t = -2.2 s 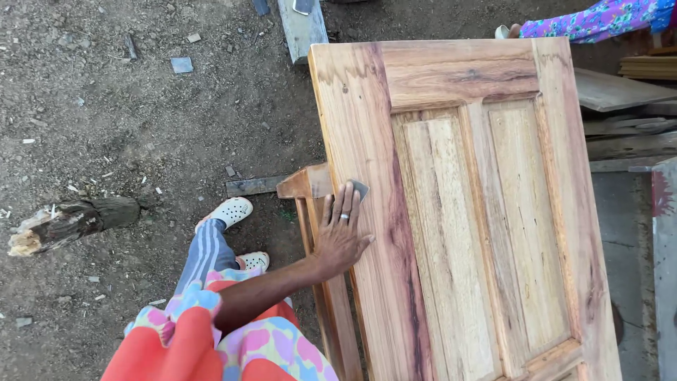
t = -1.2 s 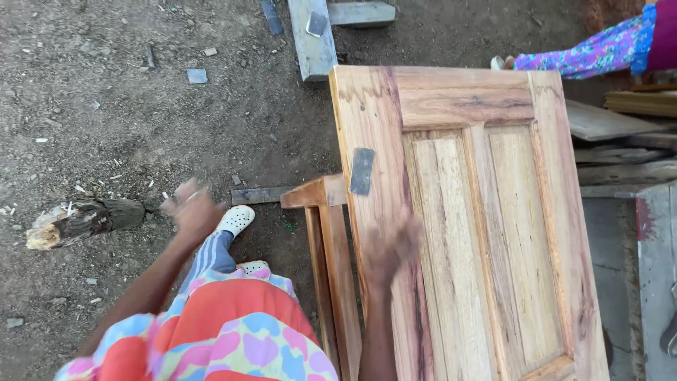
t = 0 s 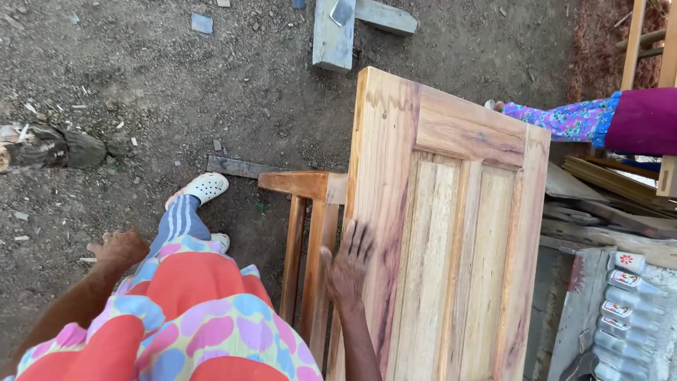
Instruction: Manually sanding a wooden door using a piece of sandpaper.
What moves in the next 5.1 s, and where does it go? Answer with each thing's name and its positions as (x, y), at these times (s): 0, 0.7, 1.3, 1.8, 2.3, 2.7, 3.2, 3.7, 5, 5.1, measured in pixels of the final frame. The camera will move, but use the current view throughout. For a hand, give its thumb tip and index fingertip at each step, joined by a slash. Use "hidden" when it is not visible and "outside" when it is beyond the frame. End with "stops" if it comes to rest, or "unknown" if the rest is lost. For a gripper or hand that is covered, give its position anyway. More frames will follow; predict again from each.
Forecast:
small grey piece of sandpaper: (359, 241) (380, 180) (397, 130) (385, 196) (373, 265) (376, 238) (388, 191) (401, 138) hidden hidden
left hand: (158, 242)/(144, 237) (127, 242)/(116, 236) (123, 246)/(115, 242) (179, 218)/(168, 220) (183, 207)/(172, 204) (188, 208)/(174, 204) (182, 211)/(171, 211) (178, 217)/(169, 213) (188, 210)/(179, 207) (184, 211)/(177, 206)
right hand: (320, 247)/(354, 220) (341, 187)/(374, 163) (359, 136)/(394, 113) (344, 224)/(380, 203) (338, 260)/(374, 248) (342, 234)/(377, 220) (349, 192)/(387, 174) (362, 141)/(402, 121) (335, 236)/(379, 207) (337, 227)/(380, 196)

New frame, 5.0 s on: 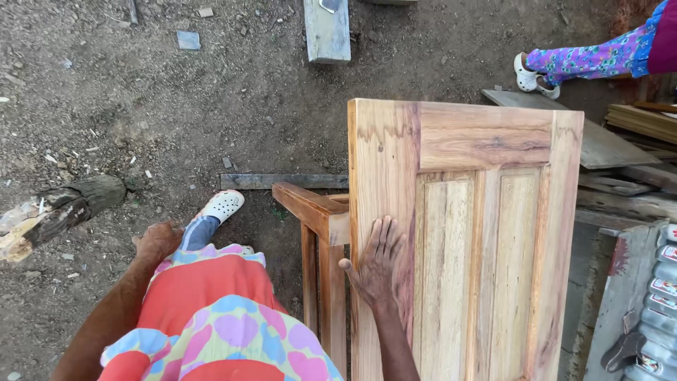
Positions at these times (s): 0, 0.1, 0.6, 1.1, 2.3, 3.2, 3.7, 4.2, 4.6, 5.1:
left hand: (184, 231)/(176, 227) (180, 232)/(173, 226) (184, 231)/(175, 234) (182, 224)/(172, 222) (176, 218)/(169, 220) (185, 210)/(179, 207) (176, 224)/(173, 226) (179, 208)/(171, 211) (196, 195)/(188, 189) (196, 197)/(188, 187)
right hand: (337, 260)/(383, 222) (339, 250)/(382, 209) (343, 188)/(381, 145) (357, 185)/(394, 158) (350, 138)/(383, 99) (319, 242)/(352, 199) (338, 147)/(371, 107) (339, 259)/(375, 230) (335, 232)/(374, 195) (350, 145)/(382, 109)

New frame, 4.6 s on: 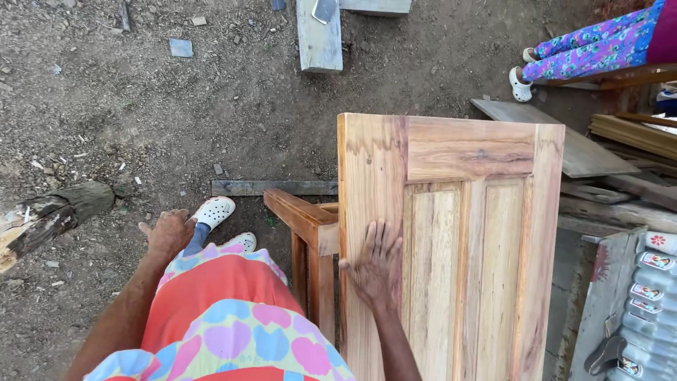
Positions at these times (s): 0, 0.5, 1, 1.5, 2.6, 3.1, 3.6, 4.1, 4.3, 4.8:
left hand: (196, 220)/(187, 213) (196, 223)/(188, 213) (300, 202)/(296, 182) (207, 226)/(198, 212) (166, 252)/(161, 250) (170, 251)/(165, 247) (169, 240)/(161, 238) (178, 231)/(172, 229) (179, 234)/(172, 230) (175, 236)/(171, 233)
right hand: (337, 262)/(376, 222) (351, 173)/(382, 135) (350, 233)/(384, 203) (353, 206)/(387, 167) (338, 266)/(375, 227) (355, 181)/(389, 144) (372, 137)/(406, 113) (337, 261)/(368, 217) (343, 219)/(373, 175) (371, 120)/(404, 94)

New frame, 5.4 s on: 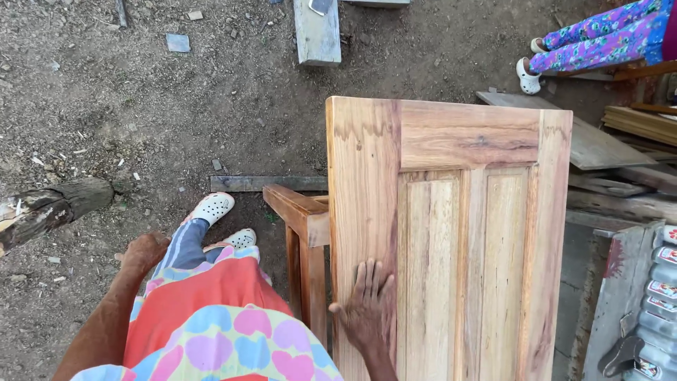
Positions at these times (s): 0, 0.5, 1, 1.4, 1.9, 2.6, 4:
left hand: (170, 238)/(167, 240) (173, 236)/(166, 233) (168, 243)/(164, 240) (172, 239)/(169, 232) (176, 241)/(170, 234) (176, 232)/(172, 232) (353, 144)/(349, 102)
right hand: (328, 306)/(365, 263) (340, 235)/(372, 189) (362, 143)/(395, 111) (347, 272)/(381, 232) (351, 236)/(386, 202) (335, 274)/(373, 244) (348, 227)/(368, 197)

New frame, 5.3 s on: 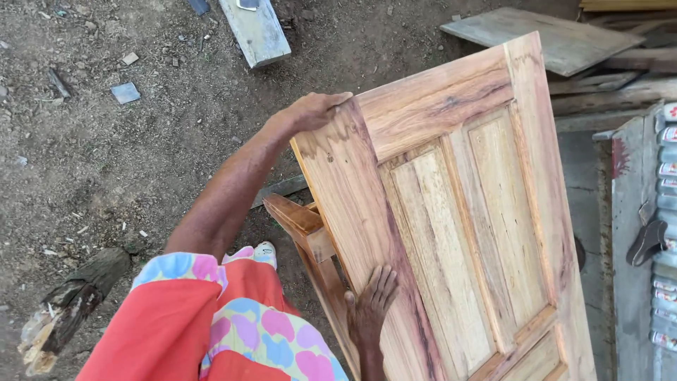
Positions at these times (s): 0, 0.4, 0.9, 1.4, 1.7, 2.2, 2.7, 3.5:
left hand: (332, 111)/(351, 91) (322, 138)/(332, 126) (257, 159)/(264, 153) (135, 293)/(130, 296) (164, 269)/(162, 267) (225, 149)/(219, 134) (343, 69)/(321, 76) (321, 82)/(294, 97)
right hand: (346, 290)/(380, 265) (340, 214)/(371, 182) (334, 236)/(365, 203) (325, 293)/(354, 251) (314, 266)/(346, 222) (292, 179)/(340, 150) (370, 302)/(408, 304) (294, 195)/(355, 179)

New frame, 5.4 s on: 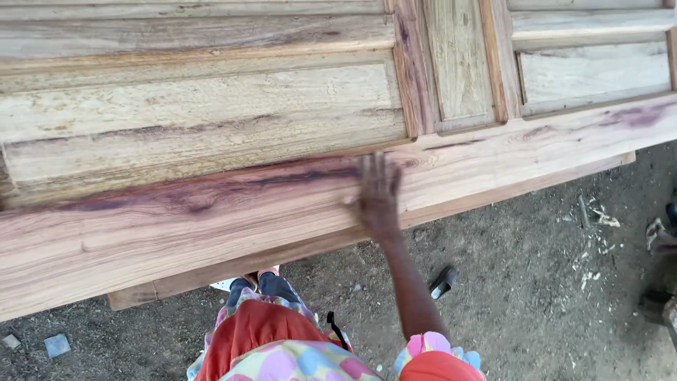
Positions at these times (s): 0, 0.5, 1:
right hand: (338, 196)/(363, 154) (444, 153)/(478, 145) (238, 234)/(272, 176)

